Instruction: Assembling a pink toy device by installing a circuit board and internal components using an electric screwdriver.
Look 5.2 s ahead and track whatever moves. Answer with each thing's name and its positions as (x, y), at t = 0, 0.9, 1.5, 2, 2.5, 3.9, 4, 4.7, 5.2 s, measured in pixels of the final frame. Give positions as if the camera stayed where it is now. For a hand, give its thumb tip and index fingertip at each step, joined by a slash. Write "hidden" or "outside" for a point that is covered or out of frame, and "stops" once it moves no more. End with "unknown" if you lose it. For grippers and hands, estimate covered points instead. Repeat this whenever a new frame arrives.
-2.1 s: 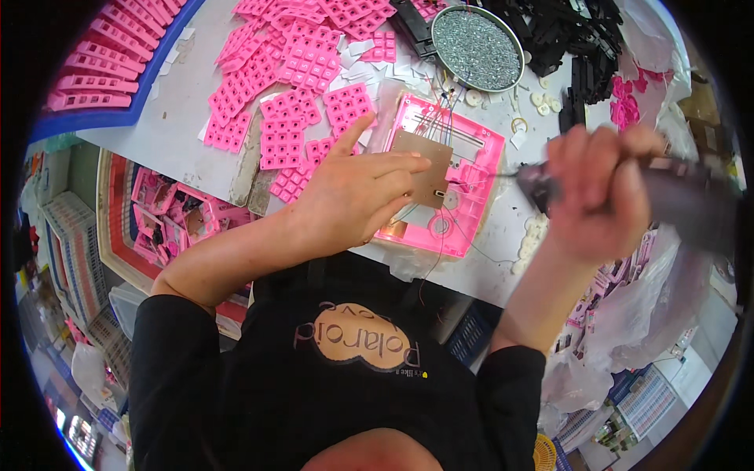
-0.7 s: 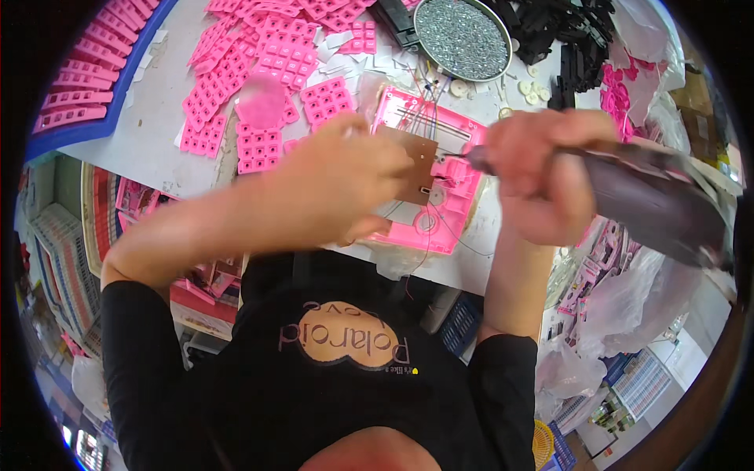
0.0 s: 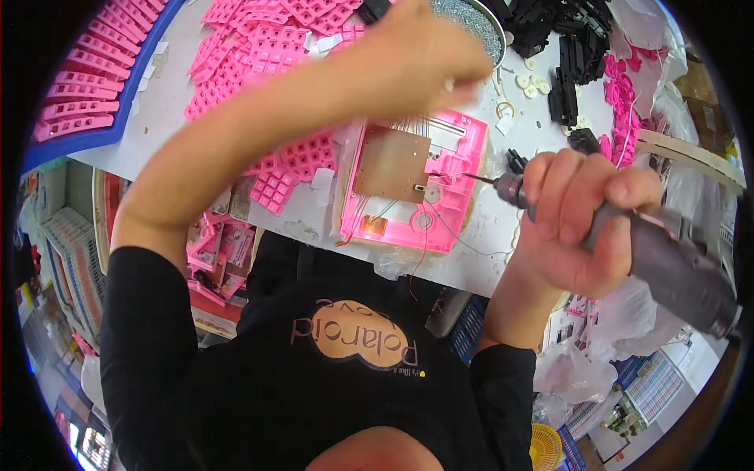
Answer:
grey electric screwdriver: (636, 245) (620, 253) (573, 243) (551, 242) (510, 275) (512, 170) (511, 170) (477, 159) (510, 215)
left hand: (461, 85)/(455, 77) (426, 178)/(427, 167) (448, 28)/(436, 26) (341, 221)/(341, 219) (351, 225)/(351, 217) (448, 31)/(436, 30) (450, 30)/(437, 28) (346, 175)/(325, 167) (370, 190)/(362, 163)
right hand: (616, 235)/(617, 180) (611, 264)/(607, 201) (504, 248)/(525, 191) (468, 241)/(500, 195) (387, 234)/(414, 221) (418, 151)/(449, 113) (417, 147)/(449, 111) (391, 159)/(427, 104) (452, 239)/(476, 155)

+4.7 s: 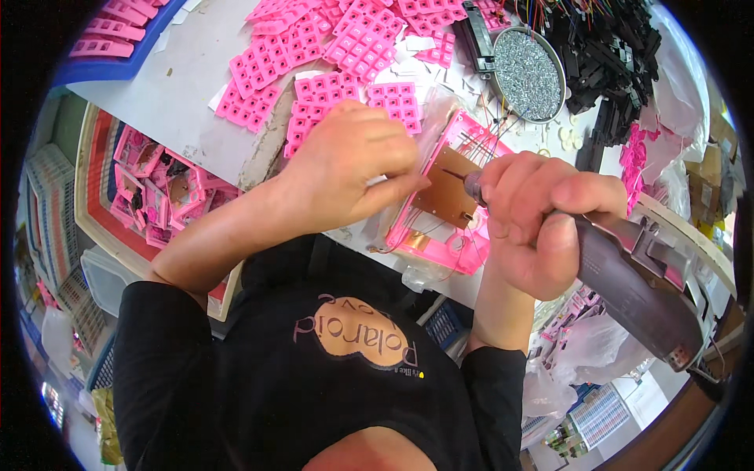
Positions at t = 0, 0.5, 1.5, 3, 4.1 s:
grey electric screwdriver: (603, 261) (612, 308) (584, 232) (579, 242) (573, 264)
left hand: (410, 186)/(395, 173) (427, 205)/(431, 180) (416, 178)/(412, 153) (419, 177)/(415, 143) (421, 168)/(418, 144)
right hand: (546, 234)/(572, 195) (577, 307)/(592, 249) (517, 204)/(539, 174) (502, 184)/(529, 157) (520, 208)/(530, 172)

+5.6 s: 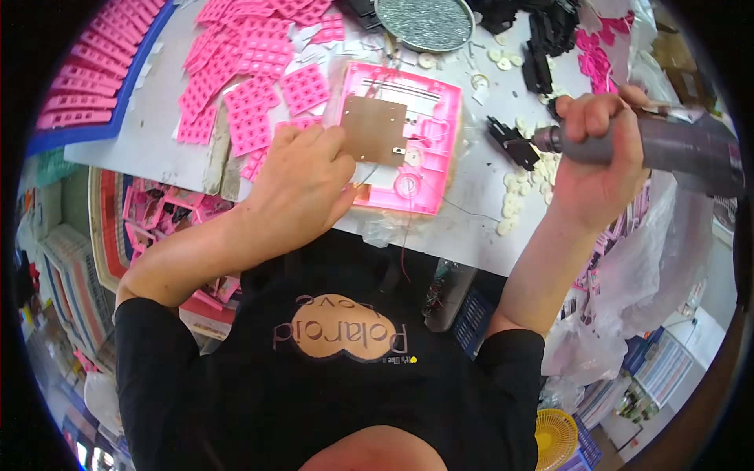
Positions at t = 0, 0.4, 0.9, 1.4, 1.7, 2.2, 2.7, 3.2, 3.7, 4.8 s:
grey electric screwdriver: (654, 144) (625, 56) stops
left hand: (347, 192)/(345, 177) (359, 196)/(352, 186) (335, 189)/(347, 179) (352, 164)/(359, 165) (355, 166)/(357, 159) (351, 163)/(353, 159) (358, 166)/(360, 162) (355, 169)/(356, 158) (355, 166)/(357, 159) (362, 164)/(367, 149)
right hand: (626, 122)/(623, 81) (536, 187)/(556, 167) (395, 163)/(386, 141) (379, 163)/(378, 157) (374, 162)/(376, 160) (392, 157)/(388, 156) (389, 158)/(386, 158) (388, 160)/(389, 157) (384, 160)/(386, 159) (375, 191)/(373, 171)

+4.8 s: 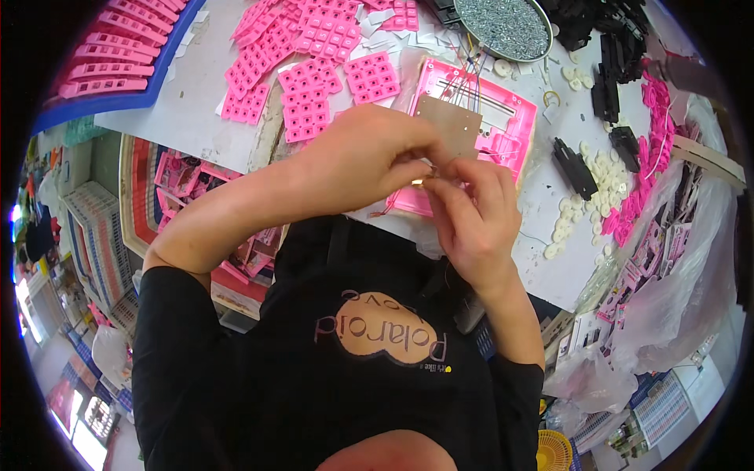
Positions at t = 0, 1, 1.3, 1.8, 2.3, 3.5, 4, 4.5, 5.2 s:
thin red wire: hidden hidden hidden hidden (471, 250) (543, 172) (582, 120) stops
left hand: (426, 170)/(432, 155) (376, 220)/(388, 185) (371, 177)/(413, 150) (407, 169)/(418, 155) (417, 171)/(431, 148) (498, 187)/(522, 161) (432, 236)/(472, 222) (434, 240)/(476, 220) (464, 91)/(459, 62)
right hand: (435, 199)/(437, 179) (433, 209)/(423, 172) (424, 227)/(416, 179) (427, 219)/(429, 178) (470, 188)/(479, 175) (483, 236)/(491, 229) (483, 230)/(490, 217) (495, 207)/(499, 203) (489, 102)/(489, 103)

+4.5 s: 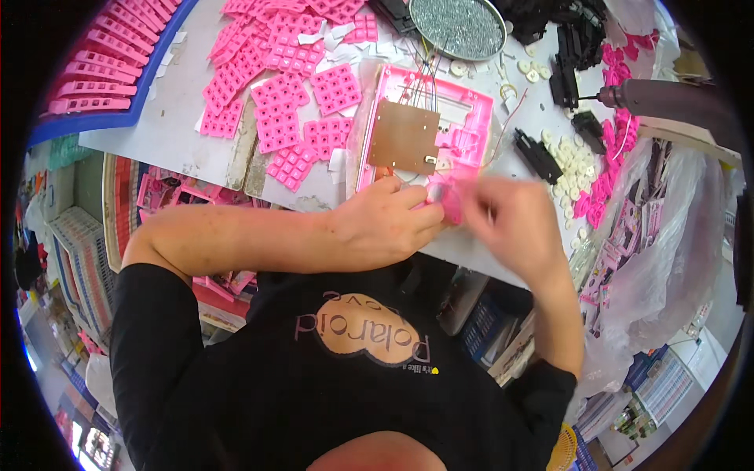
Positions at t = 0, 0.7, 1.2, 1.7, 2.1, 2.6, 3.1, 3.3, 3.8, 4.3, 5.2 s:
left hand: (408, 237)/(446, 215) (427, 95)/(421, 68) (435, 94)/(432, 83) (420, 114)/(440, 97) (422, 128)/(430, 114) (440, 85)/(434, 73) (432, 105)/(434, 98) (435, 113)/(438, 107) (433, 130)/(432, 127) (448, 108)/(435, 101) (437, 115)/(439, 106)
right hand: (462, 201)/(467, 197) (452, 103)/(451, 104) (410, 146)/(406, 134) (473, 110)/(468, 69) (470, 110)/(478, 69) (449, 101)/(456, 91) (452, 146)/(453, 145) (445, 159)/(450, 157) (459, 154)/(464, 142) (458, 133)/(464, 125) (456, 159)/(450, 129)

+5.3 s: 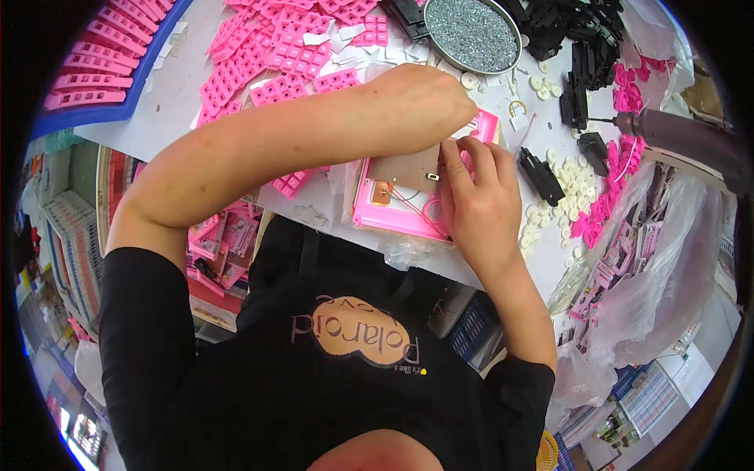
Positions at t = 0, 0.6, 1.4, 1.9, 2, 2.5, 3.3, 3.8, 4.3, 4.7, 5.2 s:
black plastic mechanism: (541, 177) (541, 177) (537, 192) (525, 151) stops
black plastic mechanism: (594, 153) (594, 153) (594, 153) (592, 149) (598, 153) (517, 189) (439, 197) (443, 179) (437, 180) (440, 171) (432, 160)
left hand: (438, 122)/(438, 113) (444, 107)/(442, 80) (426, 69)/(414, 49) (403, 72)/(404, 53) (409, 82)/(418, 63) (478, 213)/(500, 171) (420, 153)/(433, 196) (406, 196)/(420, 149) (401, 185)/(399, 165) (425, 85)/(423, 75) (408, 132)/(410, 124)
right hand: (448, 174)/(452, 143) (536, 201)/(567, 167) (533, 214)/(557, 187) (588, 159)/(606, 136) (592, 164)/(608, 141) (492, 218)/(536, 151) (462, 218)/(475, 163) (470, 198)/(463, 185) (452, 209)/(476, 169) (456, 196)/(474, 160) (450, 187)/(464, 147)

